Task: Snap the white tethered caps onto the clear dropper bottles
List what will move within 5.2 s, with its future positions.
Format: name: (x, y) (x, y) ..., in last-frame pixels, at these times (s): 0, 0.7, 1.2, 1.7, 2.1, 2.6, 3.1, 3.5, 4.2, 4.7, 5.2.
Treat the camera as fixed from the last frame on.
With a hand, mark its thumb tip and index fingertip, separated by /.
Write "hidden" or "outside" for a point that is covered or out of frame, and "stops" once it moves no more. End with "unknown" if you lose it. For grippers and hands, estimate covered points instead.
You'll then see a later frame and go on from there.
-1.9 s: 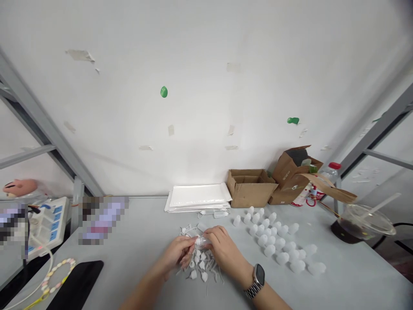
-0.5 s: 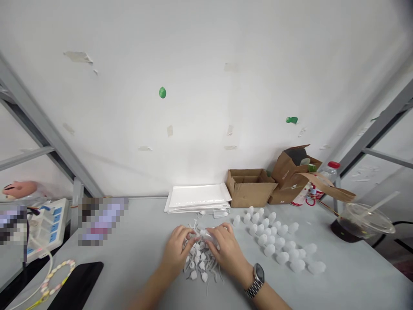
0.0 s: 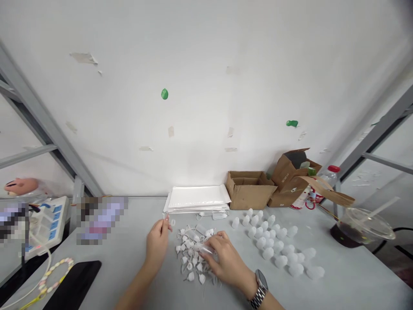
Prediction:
clear dropper bottle: (206, 249) (250, 225) (245, 230) hidden hidden hidden hidden hidden hidden hidden hidden
clear dropper bottle: hidden hidden hidden (219, 227) (199, 238) (202, 235) (217, 226) (213, 233) (213, 233) (206, 242) (205, 242)
white tethered cap: hidden hidden hidden (196, 233) (194, 234) (193, 234) hidden hidden hidden (197, 245) (196, 240)
left hand: (172, 220)/(173, 233) (189, 236)/(194, 231) (187, 238)/(193, 231) (189, 234)/(192, 225) (191, 241)/(199, 227) (190, 236)/(196, 231) (201, 245)/(202, 229) (200, 244)/(201, 253) (200, 244)/(197, 227) (199, 242)/(203, 251) (196, 240)/(197, 253)
right hand: (204, 252)/(205, 251) (249, 225)/(250, 226) (244, 225)/(245, 227) (217, 228)/(216, 226) (203, 242)/(198, 236) (210, 240)/(207, 237) (212, 226)/(212, 228) (206, 234)/(211, 239) (207, 233)/(208, 235) (205, 242)/(206, 247) (206, 243)/(202, 237)

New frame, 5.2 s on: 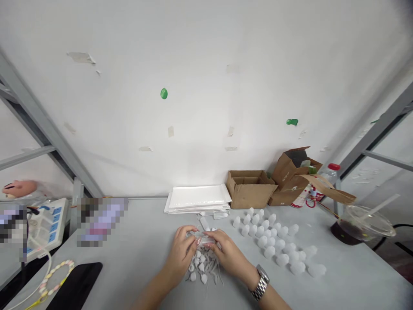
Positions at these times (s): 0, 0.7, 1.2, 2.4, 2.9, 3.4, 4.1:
clear dropper bottle: (206, 242) (203, 239) (203, 242) (202, 240) (215, 240) (272, 215) (259, 221)
left hand: (197, 239)/(198, 252) (197, 234)/(198, 255) (197, 239)/(197, 251) (197, 238)/(197, 247) (200, 242)/(199, 252) (198, 239)/(194, 243) (192, 235)/(193, 238)
right hand: (207, 243)/(203, 236) (211, 241)/(201, 238) (208, 242)/(200, 232) (214, 242)/(200, 236) (224, 240)/(211, 237) (268, 214)/(268, 212) (255, 215)/(254, 218)

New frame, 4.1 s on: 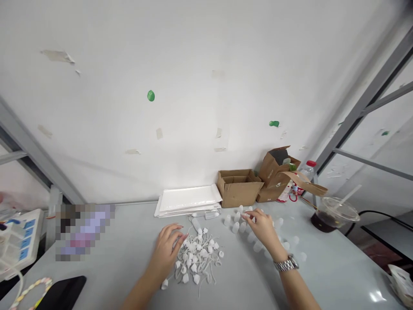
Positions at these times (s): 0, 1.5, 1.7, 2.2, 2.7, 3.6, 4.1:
clear dropper bottle: (212, 214) (204, 230) (202, 234) (210, 224) (196, 240) (197, 243) (195, 245)
white tethered cap: hidden hidden (194, 241) (198, 229) (189, 243) stops
left hand: (184, 236)/(185, 240) (193, 247)/(192, 237) (188, 245)/(193, 250) (191, 242)/(192, 248) (189, 243)/(192, 245) (184, 238)/(187, 247) (186, 240)/(188, 247)
right hand: (244, 212)/(243, 215) (204, 228)/(204, 222) (201, 233)/(203, 231) (209, 221)/(211, 223) (200, 231)/(204, 238) (197, 247)/(194, 242) (198, 248)/(191, 243)

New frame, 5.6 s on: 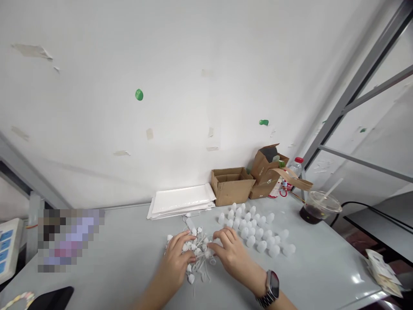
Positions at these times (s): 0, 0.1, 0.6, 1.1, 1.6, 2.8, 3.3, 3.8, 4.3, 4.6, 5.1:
clear dropper bottle: (212, 248) (215, 251) (305, 227) (305, 253) stops
clear dropper bottle: (190, 224) (190, 224) (190, 224) (190, 224) (190, 224) (201, 238) (204, 235) (198, 246) (198, 249) (196, 247) (195, 247)
white tethered cap: hidden hidden hidden hidden hidden (193, 241) (187, 247) (190, 251) (192, 252) (188, 248) (187, 247)
left hand: (189, 253)/(194, 262) (192, 256)/(196, 265) (180, 242)/(186, 240) (180, 241)/(184, 230) (181, 237)/(182, 225) (189, 246)/(191, 243) (185, 245)/(187, 253) (191, 253)/(195, 247) (192, 253)/(194, 260) (187, 249)/(191, 254) (186, 249)/(190, 251)
right hand: (218, 245)/(209, 246) (219, 247)/(211, 246) (298, 223)/(302, 226) (304, 257)/(307, 253) (199, 228)/(199, 227) (201, 244)/(199, 238) (208, 231)/(206, 236) (202, 240)/(201, 247) (202, 243)/(201, 252) (202, 244)/(196, 246) (201, 244)/(194, 244)

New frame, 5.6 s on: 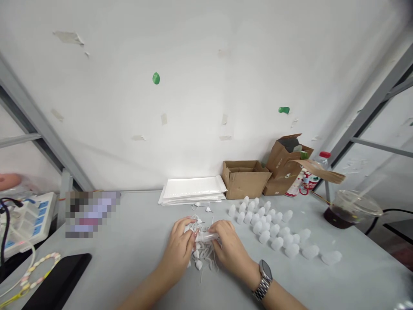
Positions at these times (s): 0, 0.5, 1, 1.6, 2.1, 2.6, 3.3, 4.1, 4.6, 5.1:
clear dropper bottle: (206, 237) (210, 227) (203, 234) (277, 259) (314, 263) stops
clear dropper bottle: hidden hidden hidden hidden hidden hidden (204, 204) (199, 232) (199, 231) (204, 231)
left hand: (194, 232)/(197, 243) (191, 228)/(189, 223) (190, 226)/(196, 232) (188, 222)/(187, 232) (188, 222)/(186, 206) (188, 224)/(190, 208) (183, 219)/(186, 212) (186, 223)/(187, 238) (183, 221)/(185, 232) (190, 228)/(193, 237)
right hand: (215, 238)/(208, 236) (217, 229)/(214, 225) (213, 240)/(205, 236) (278, 262)/(277, 256) (304, 261)/(315, 276) (231, 222)/(226, 217) (208, 208)/(206, 204) (207, 237)/(203, 232) (210, 234)/(203, 231) (211, 234)/(204, 231)

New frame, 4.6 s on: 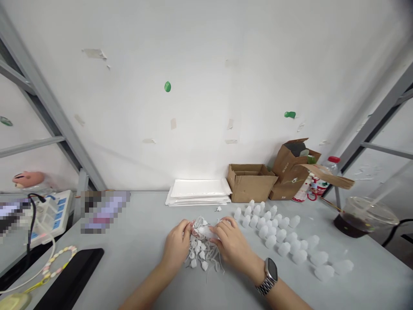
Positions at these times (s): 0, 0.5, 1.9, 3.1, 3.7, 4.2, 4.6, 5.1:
clear dropper bottle: (205, 232) (210, 232) (206, 234) (205, 232) (215, 226) (209, 232) (217, 240) (276, 245)
white tethered cap: (196, 229) (202, 232) (199, 233) (198, 230) (200, 230) (202, 230) (227, 233) (262, 236)
left hand: (189, 221)/(192, 232) (196, 229)/(199, 237) (197, 229)/(201, 239) (197, 225)/(198, 246) (193, 225)/(194, 237) (195, 230)/(207, 225) (193, 231)/(202, 237) (189, 220)/(194, 222)
right hand: (216, 236)/(209, 232) (217, 236)/(210, 233) (212, 239)/(209, 232) (213, 240)/(207, 228) (228, 226)/(217, 225) (216, 234)/(209, 228) (229, 239)/(222, 241) (273, 244)/(269, 236)

